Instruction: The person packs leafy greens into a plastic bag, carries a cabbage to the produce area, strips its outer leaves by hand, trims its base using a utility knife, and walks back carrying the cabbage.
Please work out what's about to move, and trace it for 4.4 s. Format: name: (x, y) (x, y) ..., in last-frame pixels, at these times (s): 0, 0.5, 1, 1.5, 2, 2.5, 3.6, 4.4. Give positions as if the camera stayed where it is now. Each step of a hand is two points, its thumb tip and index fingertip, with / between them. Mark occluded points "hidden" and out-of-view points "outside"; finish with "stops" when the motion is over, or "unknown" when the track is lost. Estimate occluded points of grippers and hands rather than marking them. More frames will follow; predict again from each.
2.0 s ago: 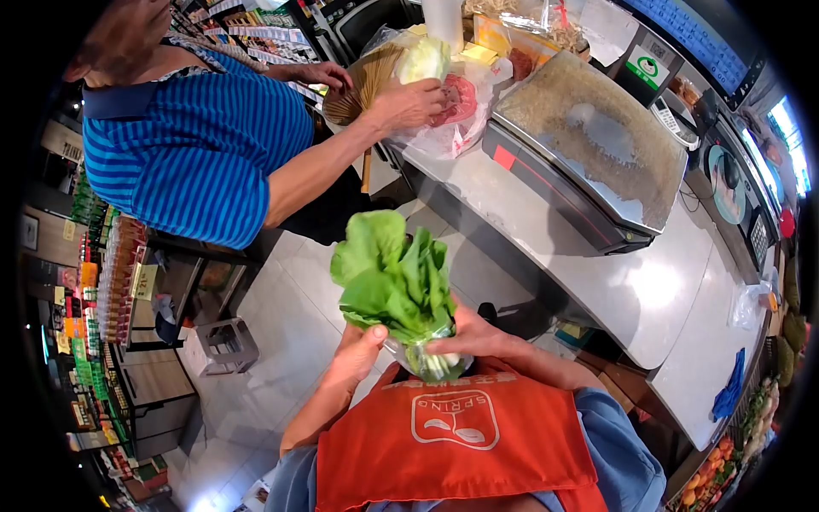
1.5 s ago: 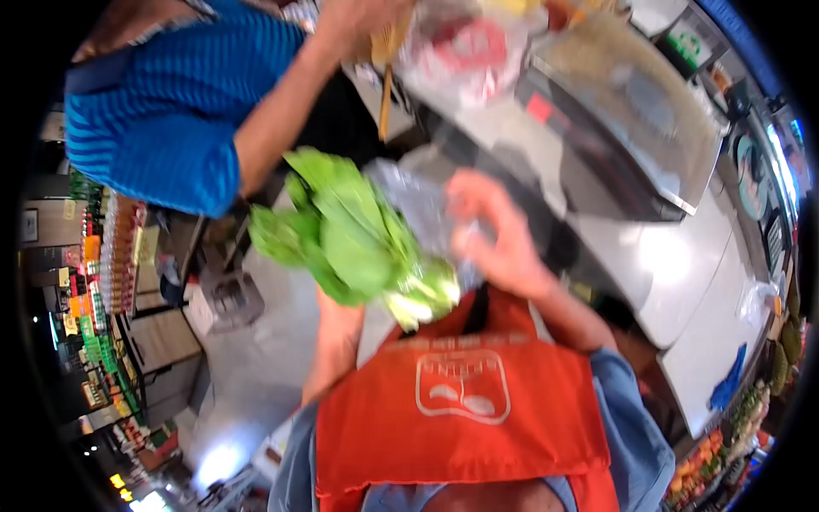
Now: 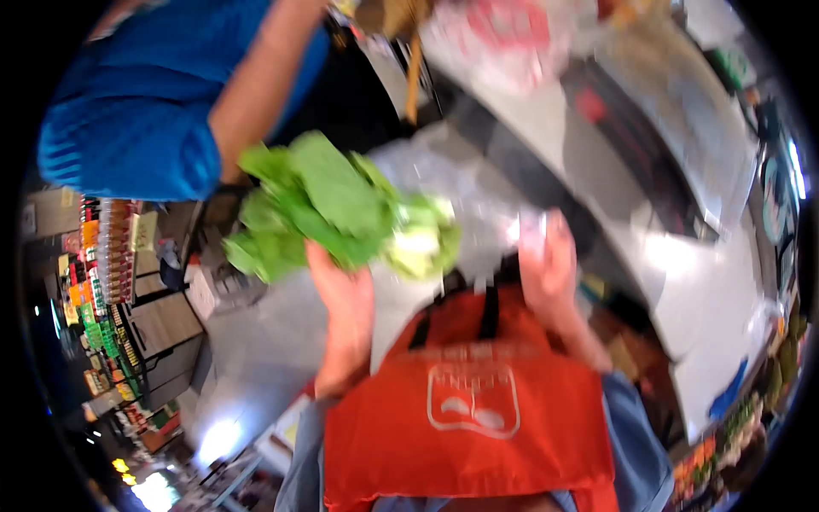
bunch of leafy greens: (339, 215) (330, 216) (341, 231) (400, 231) (457, 331) (512, 360) (626, 382) (627, 377)
clear plastic bag: (448, 198) (441, 251) (408, 275) (455, 201) (447, 273) (516, 326) (626, 363) (627, 372)
left hand: (309, 231)/(316, 206) (318, 227)/(311, 202) (352, 242)/(325, 216) (392, 244)/(355, 215) (446, 316)/(455, 301) (489, 327)/(494, 316) (576, 324)/(594, 312) (633, 365)/(639, 348)
right hand: (525, 240)/(522, 236) (479, 256)/(455, 272) (445, 279)/(412, 280) (456, 245)/(448, 174) (468, 321)/(478, 311) (524, 384)/(532, 371) (652, 400)/(652, 396) (630, 387)/(634, 361)

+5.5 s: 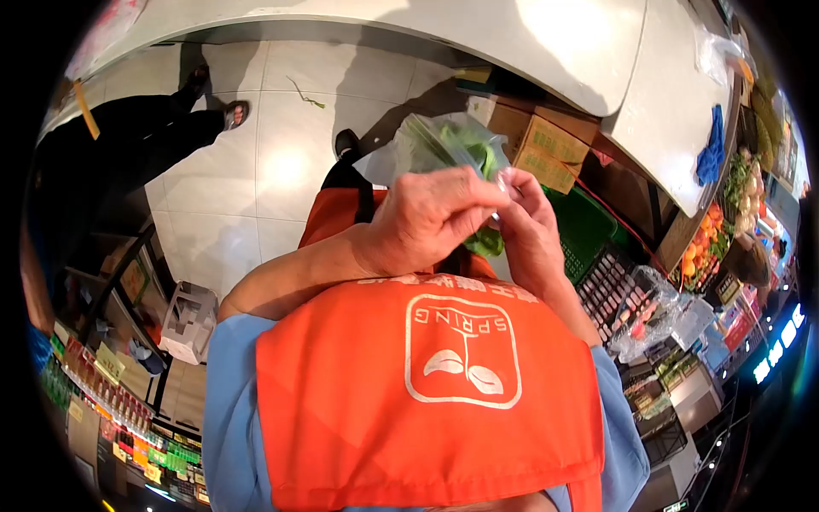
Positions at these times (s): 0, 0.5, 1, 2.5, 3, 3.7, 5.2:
bunch of leafy greens: (463, 156) (501, 151) (552, 180) hidden outside outside hidden
clear plastic bag: (445, 147) (493, 149) (553, 177) hidden outside outside hidden
pale napa cabbage: (41, 274) (41, 274) (41, 274) (41, 274) (41, 274) (262, 433) (570, 401)
left hand: (486, 210)/(502, 202) (527, 199)/(535, 181) (434, 120)/(439, 139) unknown
right hand: (499, 194)/(504, 175) (535, 215)/(525, 188) (569, 269)/(564, 226) unknown

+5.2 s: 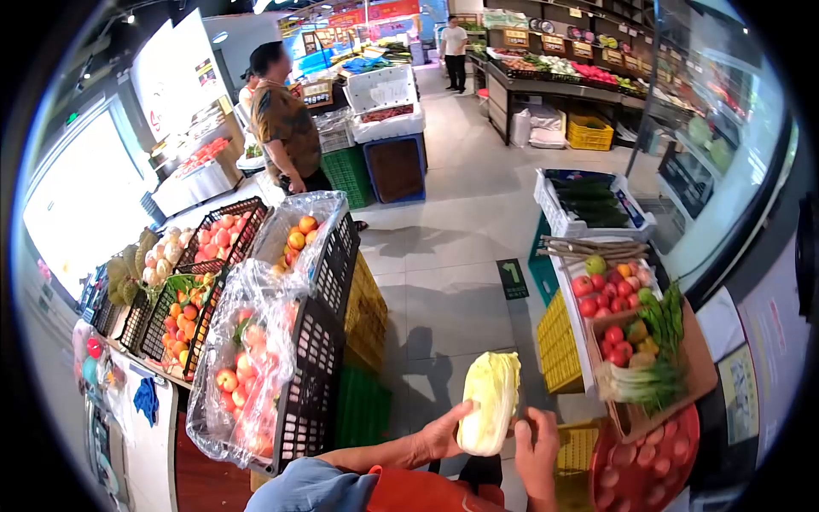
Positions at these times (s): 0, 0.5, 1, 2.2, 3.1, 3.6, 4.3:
pale napa cabbage: (489, 403) (450, 213) (463, 145) (466, 87) (453, 69) (447, 60) (449, 57)
left hand: (465, 399)/(496, 400) (433, 194)/(462, 201) (452, 128)/(470, 137) (468, 74)/(464, 82) (454, 64)/(452, 68) (448, 57)/(446, 60) (450, 53)/(448, 55)
right hand: (518, 419)/(524, 409) (488, 200)/(485, 201) (477, 128)/(481, 131) (470, 78)/(471, 80) (458, 66)/(459, 66) (451, 59)/(451, 59) (452, 54)/(453, 54)

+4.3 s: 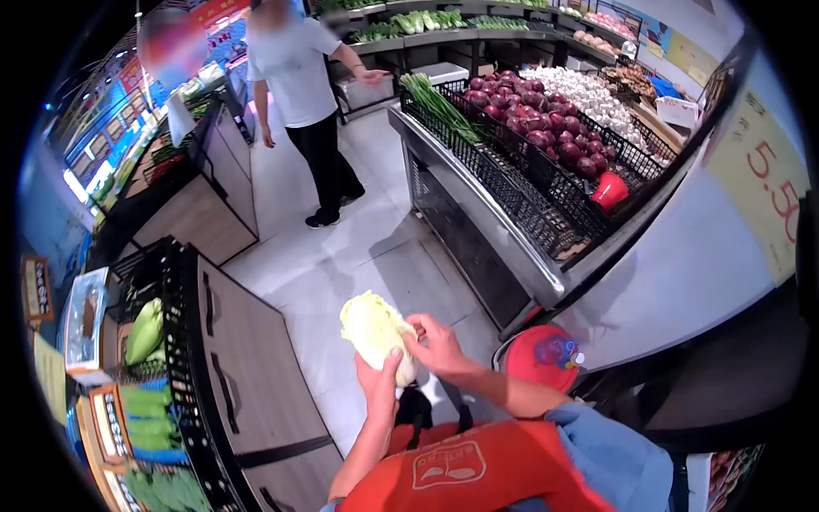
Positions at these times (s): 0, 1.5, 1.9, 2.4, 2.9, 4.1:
pale napa cabbage: (379, 334) (357, 89) (361, 74) (389, 53) (411, 44) (437, 31)
left hand: (398, 349)/(377, 335) (355, 92)/(352, 93) (361, 76)/(357, 76) (388, 55)/(385, 55) (411, 46)/(408, 46) (439, 32)/(435, 36)
right hand: (408, 337)/(410, 324) (362, 88)/(365, 88) (366, 74)/(369, 75) (391, 53)/(394, 53) (416, 44)/(417, 44) (441, 31)/(442, 31)

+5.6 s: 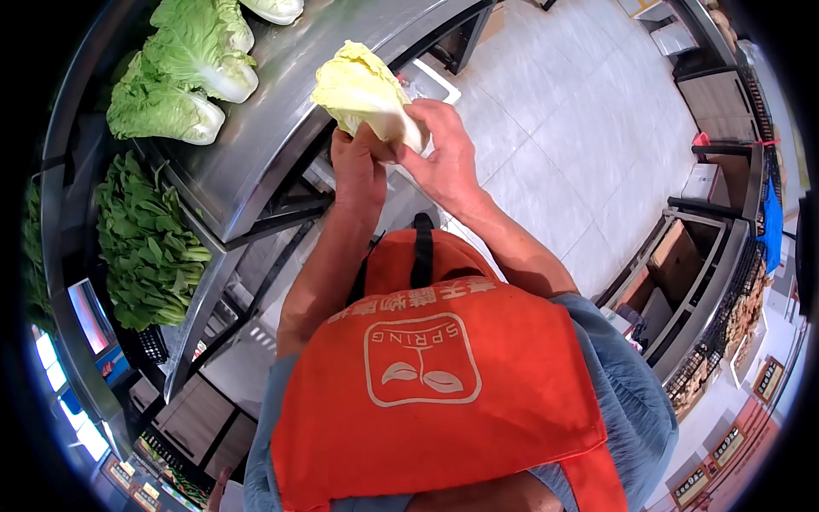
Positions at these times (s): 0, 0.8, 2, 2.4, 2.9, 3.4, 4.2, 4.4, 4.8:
pale napa cabbage: (367, 99) (354, 102) (343, 129) (334, 124) (329, 113) (331, 111) (351, 146) stops
pale cabbage leaf: hidden hidden (467, 114) (389, 120) (391, 105) (384, 90) (400, 125) (376, 104) hidden
left hand: (365, 120)/(364, 107) (371, 128)/(337, 120) (334, 135)/(339, 123) (350, 135)/(331, 132) (351, 126)/(318, 129) (351, 126)/(313, 126) (327, 152)/(352, 136) (334, 160)/(358, 146) (347, 156)/(358, 145)
right hand: (402, 145)/(412, 110) (396, 136)/(399, 110) (433, 123)/(431, 118) (369, 153)/(388, 140) (374, 135)/(386, 128) (376, 123)/(377, 118) (399, 136)/(405, 136) (373, 108)/(394, 111) (375, 158)/(381, 144)

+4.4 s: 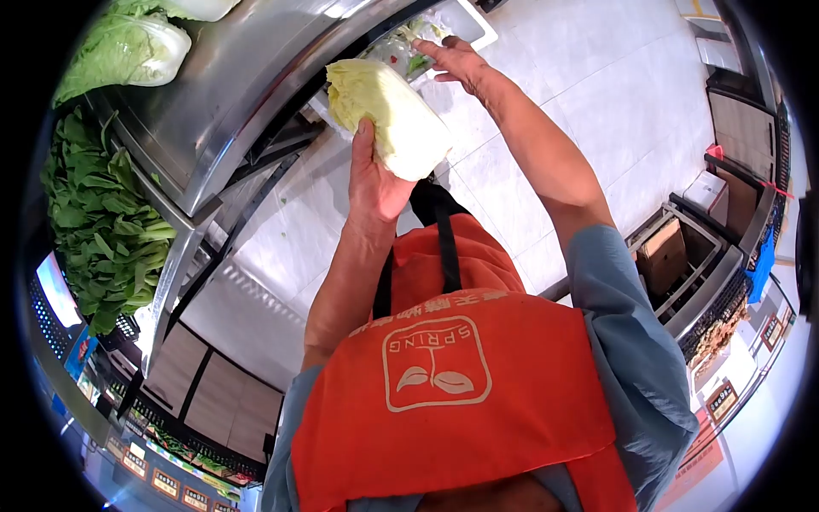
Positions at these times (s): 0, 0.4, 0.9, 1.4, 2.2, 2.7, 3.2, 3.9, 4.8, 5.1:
pale napa cabbage: (386, 118) (389, 114) (417, 115) (427, 111) (423, 113) (418, 115) (418, 121) (420, 120) (372, 129) (353, 136)
pale cabbage leaf: hidden hidden hidden hidden hidden hidden hidden hidden (462, 115) (454, 83)
left hand: (357, 122)/(392, 100) (386, 125)/(395, 100) (428, 132)/(418, 105) (449, 126)/(427, 101) (449, 127)/(423, 97) (432, 125)/(406, 105) (428, 131)/(405, 112) (423, 122)/(408, 108) (349, 121)/(364, 112) (321, 135)/(346, 120)
right hand: (413, 43)/(435, 51) (430, 136)/(437, 110) (454, 125)/(456, 112) (468, 118)/(467, 111) (457, 103)/(465, 102) (462, 98)/(466, 98) (451, 101)/(455, 99) (446, 107)/(455, 96) (480, 111)/(489, 107) (467, 67)/(473, 69)

